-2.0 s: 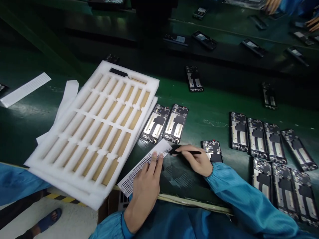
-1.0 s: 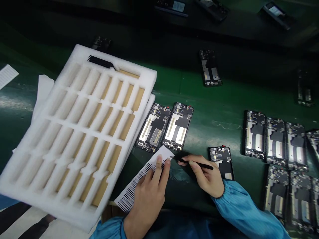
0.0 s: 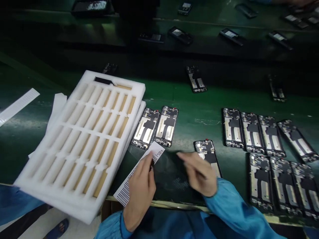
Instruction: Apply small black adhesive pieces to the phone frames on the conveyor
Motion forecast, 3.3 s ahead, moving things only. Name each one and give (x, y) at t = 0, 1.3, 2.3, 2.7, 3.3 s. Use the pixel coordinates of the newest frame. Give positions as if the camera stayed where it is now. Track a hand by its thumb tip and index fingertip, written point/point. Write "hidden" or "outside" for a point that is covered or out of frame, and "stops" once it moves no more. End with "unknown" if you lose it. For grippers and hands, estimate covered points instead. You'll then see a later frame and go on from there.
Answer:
black tweezers: (193, 167) (219, 149) hidden hidden hidden
small black plastic parts: hidden (185, 181) (221, 189) (217, 191) (212, 183)
left hand: (148, 169)/(152, 153) (191, 182)/(191, 168) (210, 187)/(224, 180) (208, 189)/(222, 182) (203, 183)/(214, 171)
right hand: (192, 157)/(184, 149) (219, 146)/(208, 146) (249, 198)/(229, 180) (232, 202)/(218, 178) (232, 198)/(216, 181)

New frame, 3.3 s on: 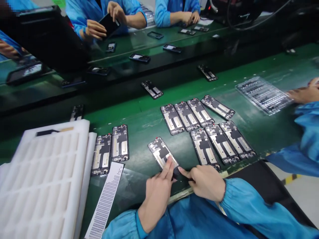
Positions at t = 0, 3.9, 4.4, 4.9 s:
black and silver phone frame: (164, 158) (137, 108) stops
black and silver phone frame: hidden (141, 123) (244, 120) (250, 142)
right hand: (191, 179)/(180, 170) (143, 135)/(146, 119) (240, 123)/(256, 122) (256, 140)/(252, 149)

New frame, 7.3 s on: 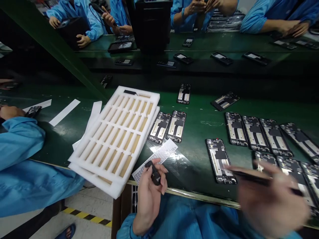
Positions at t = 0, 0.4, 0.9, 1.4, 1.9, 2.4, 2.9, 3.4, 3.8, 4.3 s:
black tweezers: (262, 178) (189, 180) (220, 153) (193, 162) (192, 161) (192, 161) (203, 174) (207, 176) (206, 177) (228, 160)
small black plastic parts: (154, 173) (171, 176) (157, 176) hidden hidden hidden (176, 173) (179, 176) (179, 176) (145, 173)
left hand: (158, 168)/(162, 163) (177, 181)/(179, 168) (162, 171)/(163, 178) (167, 177)/(173, 165) (165, 177)/(173, 165) (165, 177)/(174, 165) (178, 176)/(184, 173) (181, 179)/(188, 174) (181, 180)/(187, 167) (148, 175)/(146, 163)
right hand: (279, 170)/(256, 151) (178, 182)/(174, 174) (239, 138)/(217, 149) (191, 159)/(185, 161) (190, 159)/(184, 161) (190, 158)/(183, 161) (203, 171)/(193, 169) (206, 174)/(196, 177) (207, 177)/(197, 178) (228, 158)/(216, 158)

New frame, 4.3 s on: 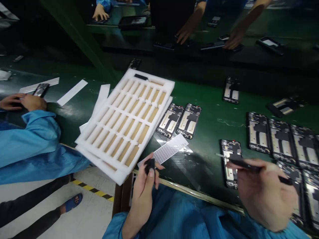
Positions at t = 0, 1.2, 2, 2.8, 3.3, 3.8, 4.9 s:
black tweezers: (254, 169) (178, 176) (203, 187) (174, 165) (165, 158) (167, 159) (163, 161)
small black plastic parts: (150, 166) (151, 176) (173, 180) (147, 171) hidden hidden hidden
left hand: (154, 169)/(152, 155) (151, 179)/(157, 168) (173, 187)/(181, 170) (148, 172)/(153, 159) (142, 182)/(149, 164) (144, 179)/(151, 161) (143, 183)/(151, 162)
right hand: (253, 166)/(238, 164) (183, 171)/(174, 177) (210, 187)/(195, 183) unknown

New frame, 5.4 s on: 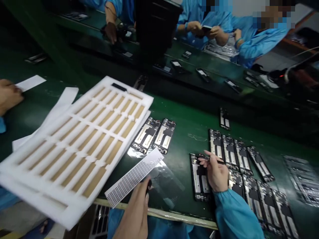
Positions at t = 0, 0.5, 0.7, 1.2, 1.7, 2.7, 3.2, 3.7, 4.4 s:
black tweezers: (210, 159) (212, 161) (211, 162) hidden hidden hidden hidden hidden (168, 189)
black and silver phone frame: (201, 177) (201, 177) (201, 177) (201, 174) (203, 175) (198, 159) (220, 117) stops
black and silver phone frame: (225, 118) (225, 118) (225, 118) (225, 118) (225, 118) (225, 118) (211, 140) (191, 173) (200, 182)
small black plastic parts: (149, 185) (187, 188) (186, 187) (208, 193) (209, 202) (206, 211) (181, 193) (162, 180) hidden
left hand: (142, 196)/(148, 175) (180, 192)/(190, 181) (179, 190)/(190, 179) (203, 202)/(211, 194) (204, 199)/(212, 194) (196, 200)/(211, 192) unknown
right hand: (214, 155)/(206, 152) (213, 157)/(204, 154) (212, 159)/(203, 157) (245, 213)/(234, 192) (220, 221)/(212, 191) (202, 158)/(202, 162) unknown

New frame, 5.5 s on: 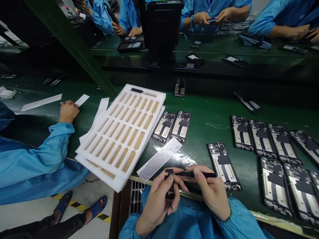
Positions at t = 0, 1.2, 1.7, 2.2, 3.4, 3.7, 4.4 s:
black tweezers: (195, 175) (161, 162) (161, 164) (160, 165) (232, 154) (233, 165) (199, 161)
left hand: (174, 176)/(181, 170) (138, 192)/(146, 169) (138, 188)/(148, 167) (138, 188)/(148, 168) (139, 185)/(147, 166) (143, 186)/(152, 165) (171, 174)/(179, 161)
right hand: (194, 170)/(185, 172) (159, 161)/(155, 163) (160, 165)/(153, 164) (158, 164)/(152, 166) (230, 147)/(223, 147) (228, 162)/(222, 159) (197, 158)/(191, 160)

